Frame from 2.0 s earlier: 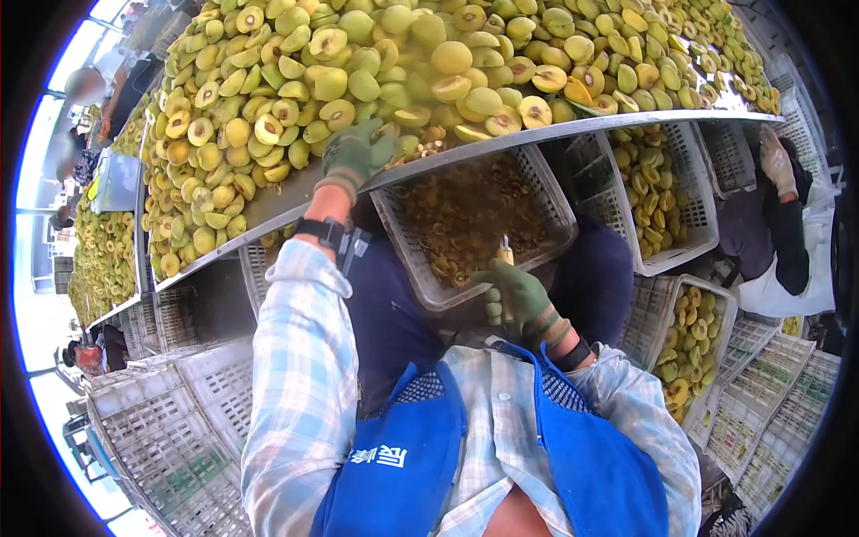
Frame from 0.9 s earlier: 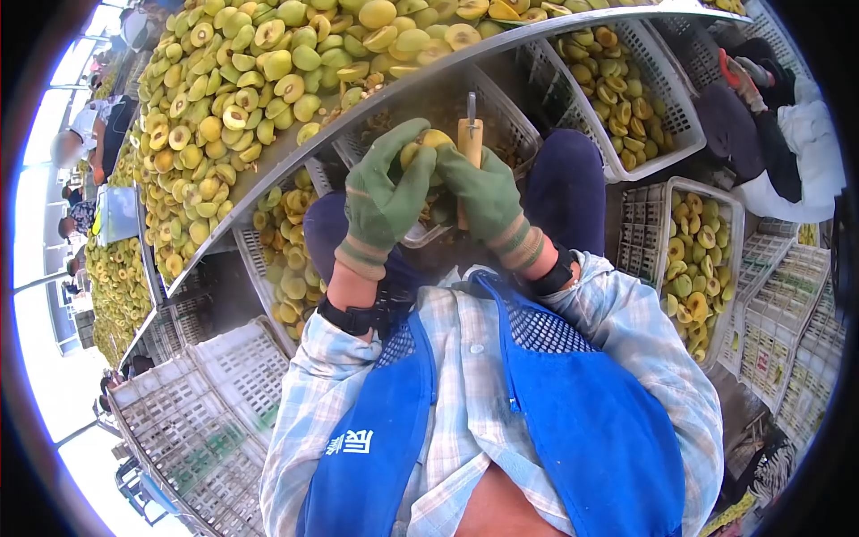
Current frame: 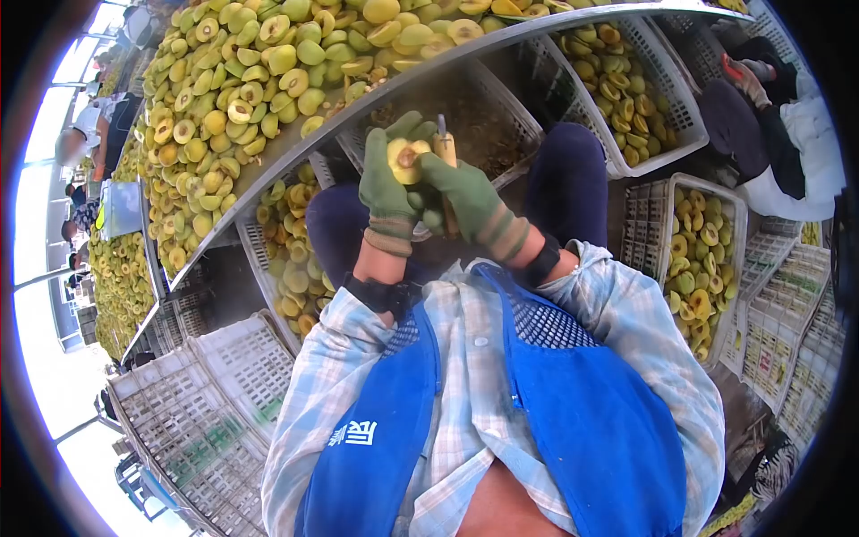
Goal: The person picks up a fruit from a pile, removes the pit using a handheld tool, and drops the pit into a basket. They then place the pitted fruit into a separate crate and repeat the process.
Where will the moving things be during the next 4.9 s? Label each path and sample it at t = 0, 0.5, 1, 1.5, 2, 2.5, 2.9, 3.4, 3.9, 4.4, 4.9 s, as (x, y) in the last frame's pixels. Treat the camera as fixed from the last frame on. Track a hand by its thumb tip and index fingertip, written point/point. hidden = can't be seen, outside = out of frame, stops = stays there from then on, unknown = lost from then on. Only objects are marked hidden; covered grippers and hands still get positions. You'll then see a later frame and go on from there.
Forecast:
wooden-handled pitting tool: (444, 148) (431, 175) (434, 180) (434, 191) (428, 196) (421, 193) (416, 189) (418, 185) (437, 149) (442, 185) (448, 178)
yellow-green fruit half: (407, 160) (399, 164) (407, 166) (408, 174) (404, 177) (396, 171) (399, 172) (404, 170) (380, 161) (263, 246) hidden
yellow-green fruit half: (311, 126) (311, 126) (311, 126) (311, 126) (311, 126) (311, 126) (311, 126) (311, 126) (311, 126) (302, 125) (292, 124)
left hand: (373, 132)/(412, 115) (368, 135)/(405, 121) (377, 137)/(409, 124) (394, 140)/(421, 134) (386, 134)/(425, 143) (366, 139)/(404, 125) (371, 142)/(405, 130) (379, 142)/(408, 134) (342, 137)/(377, 120) (259, 237)/(262, 236) (319, 116)/(302, 122)
right hand: (427, 158)/(410, 174) (417, 198)/(424, 219) (420, 203)/(424, 226) (427, 219)/(432, 239) (422, 226)/(432, 247) (413, 213)/(414, 247) (414, 203)/(409, 248) (415, 203)/(412, 238) (448, 150)/(422, 184) (437, 182)/(422, 210) (440, 178)/(423, 204)

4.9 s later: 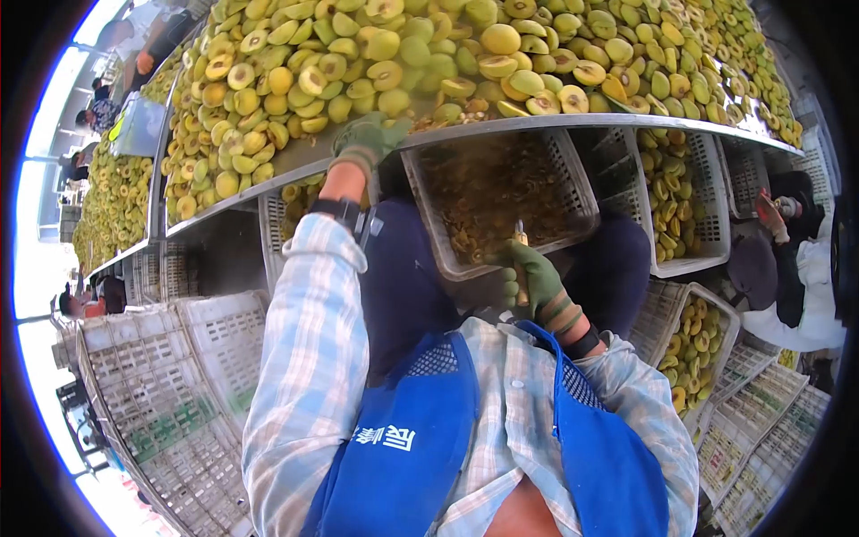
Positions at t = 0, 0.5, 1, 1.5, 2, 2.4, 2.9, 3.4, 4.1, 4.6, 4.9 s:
wooden-handled pitting tool: (521, 243) (519, 227) (532, 241) (532, 262) (522, 267) (530, 272) (540, 223) (517, 232) (548, 186) (545, 234) (558, 231)
yellow-green fruit half: (389, 130) (374, 123) (497, 202) (497, 221) (492, 226) (492, 221) (445, 198) hidden hidden hidden hidden
yellow-green fruit half: hidden hidden hidden hidden hidden hidden hidden hidden (495, 149) (524, 227) (527, 233)
left hand: (404, 124)/(379, 120) (351, 101)/(392, 97) (490, 172)/(524, 166) (494, 192)/(521, 180) (496, 194)/(514, 187) (492, 209)/(501, 178) (442, 179)/(441, 151) (342, 121)/(339, 114) (494, 165)/(491, 108) (507, 221)/(532, 206) (532, 220)/(535, 169)
right hand: (513, 240)/(488, 258) (509, 237)/(492, 260) (515, 266)/(506, 280) (518, 288)/(505, 308) (516, 297)/(503, 319) (527, 279)/(514, 332) (531, 229)/(494, 254) (508, 232)/(484, 253) (536, 195)/(516, 208) (529, 242)/(508, 247) (540, 240)/(519, 243)

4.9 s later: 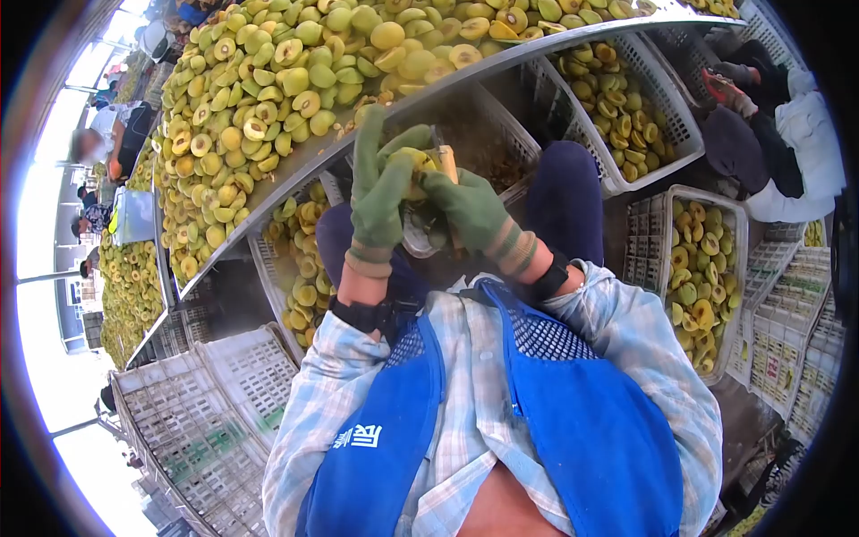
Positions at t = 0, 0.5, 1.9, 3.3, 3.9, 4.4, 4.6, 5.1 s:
wooden-handled pitting tool: (446, 161) (425, 180) (424, 202) (406, 177) (421, 155) (418, 140) (411, 113) (418, 123)
yellow-green fruit half: (411, 172) (395, 163) (408, 183) (393, 161) hidden hidden hidden hidden
yellow-green fruit half: hidden hidden hidden hidden hidden (293, 76) (321, 88) (386, 158)
left hand: (397, 157)/(397, 119) (352, 137)/(387, 116) (401, 145)/(425, 157) (361, 140)/(383, 130) (251, 202)/(248, 200) (309, 68)/(288, 70) (331, 96)/(314, 74) (357, 158)/(384, 131)
right hand: (427, 174)/(417, 186) (414, 201)/(415, 218) (419, 230)/(435, 242) (414, 179)/(402, 206) (412, 160)/(408, 188) (410, 144)/(401, 168) (401, 118)/(393, 150) (404, 144)/(398, 160)

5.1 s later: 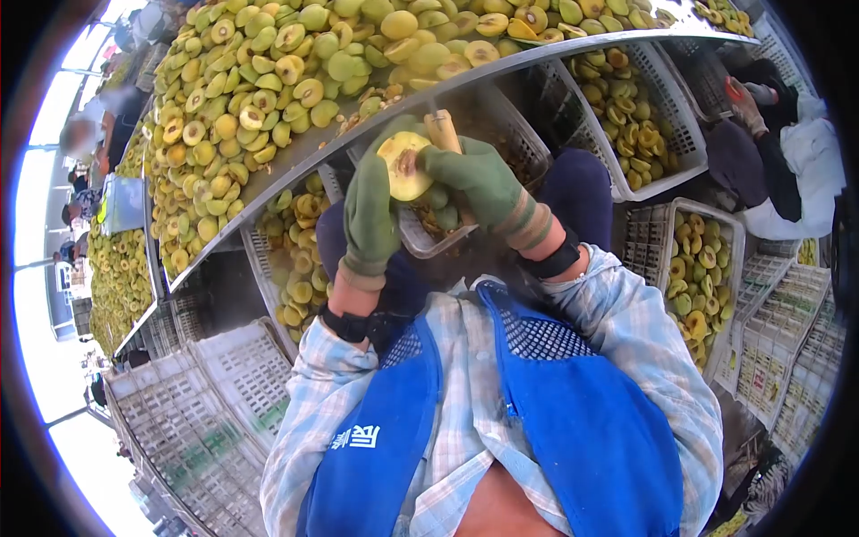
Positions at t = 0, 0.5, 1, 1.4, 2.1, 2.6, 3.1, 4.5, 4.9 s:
wooden-handled pitting tool: (442, 129) (429, 193) (430, 201) (428, 209) (428, 216) (429, 220) (427, 212) (431, 209) (435, 204)
yellow-green fruit half: (405, 165) (389, 173) (396, 179) (404, 184) (404, 185) (410, 190) (406, 185) (418, 180) (422, 178)
left hand: (374, 164)/(402, 134) (349, 170)/(377, 124) (372, 172)/(386, 129) (382, 168)/(401, 140) (372, 162)/(405, 143) (383, 153)/(427, 150) (372, 155)/(407, 136) (386, 148)/(420, 136) (401, 146)/(430, 140)
right hand: (426, 152)/(417, 168) (412, 222)/(416, 242) (410, 226)/(417, 258) (410, 237)/(425, 260) (417, 247)/(427, 267) (420, 251)/(431, 270) (419, 233)/(425, 252) (430, 235)/(424, 256) (425, 232)/(437, 251)

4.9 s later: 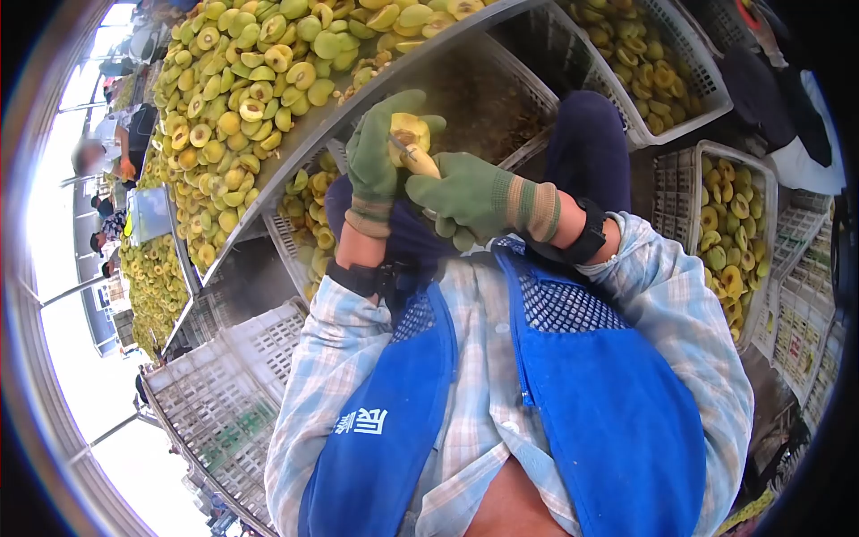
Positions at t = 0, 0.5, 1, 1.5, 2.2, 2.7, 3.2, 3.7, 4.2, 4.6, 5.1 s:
wooden-handled pitting tool: (419, 161) (411, 154) (402, 126) (407, 110) (432, 143) (402, 125) (407, 141) (419, 160) (417, 172) (410, 177) (410, 189)
yellow-green fruit half: (408, 137) (406, 134) (391, 104) (347, 120) hidden hidden hidden hidden hidden hidden hidden
yellow-green fruit half: hidden hidden hidden hidden hidden (267, 127) (363, 127) (386, 147) (382, 155) (375, 158) (380, 163)
left hand: (378, 108)/(413, 98) (367, 112)/(398, 93) (373, 102)/(390, 82) (313, 116)/(328, 99) (251, 128)/(232, 132) (257, 125)/(264, 114) (325, 115)/(361, 86) (345, 127)/(376, 99) (341, 133)/(376, 105) (332, 150)/(359, 107) (339, 142)/(380, 113)
right hand: (411, 191)/(428, 209) (417, 164)/(405, 197) (419, 134)/(383, 153) (407, 118)/(394, 148) (428, 144)/(417, 173) (395, 136)/(396, 160) (394, 166)/(409, 187) (402, 188)/(414, 207) (410, 195)/(429, 188) (393, 202)/(399, 207) (401, 219)/(416, 225)

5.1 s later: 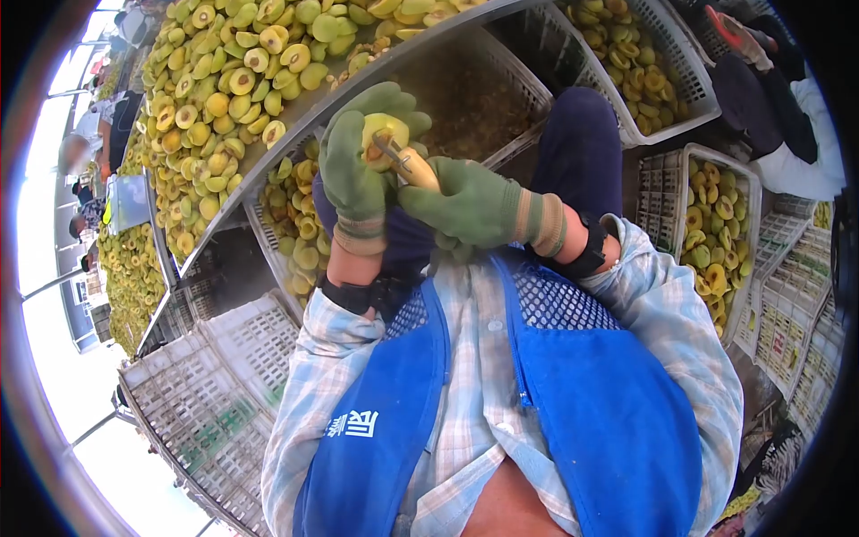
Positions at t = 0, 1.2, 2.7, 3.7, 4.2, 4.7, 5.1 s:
wooden-handled pitting tool: (413, 168) (407, 162) (436, 163) (434, 160) (426, 141) (395, 113) (416, 138)
yellow-green fruit half: (384, 140) (395, 133) (300, 277) hidden hidden hidden hidden
yellow-green fruit half: (274, 133) (274, 133) (274, 133) (274, 133) (277, 112) (363, 114) (375, 122)
left hand: (344, 114)/(386, 90) (365, 103)/(402, 91) (284, 277)/(285, 271) (243, 231)/(236, 230) (287, 112)/(263, 101) (318, 99)/(343, 69) (318, 105)/(364, 71)
right hand: (405, 198)/(416, 206) (411, 185)/(406, 229) (434, 168)/(439, 183) (430, 165)/(428, 187) (415, 152)/(418, 175) (375, 131)/(376, 150) (397, 164)/(402, 179)

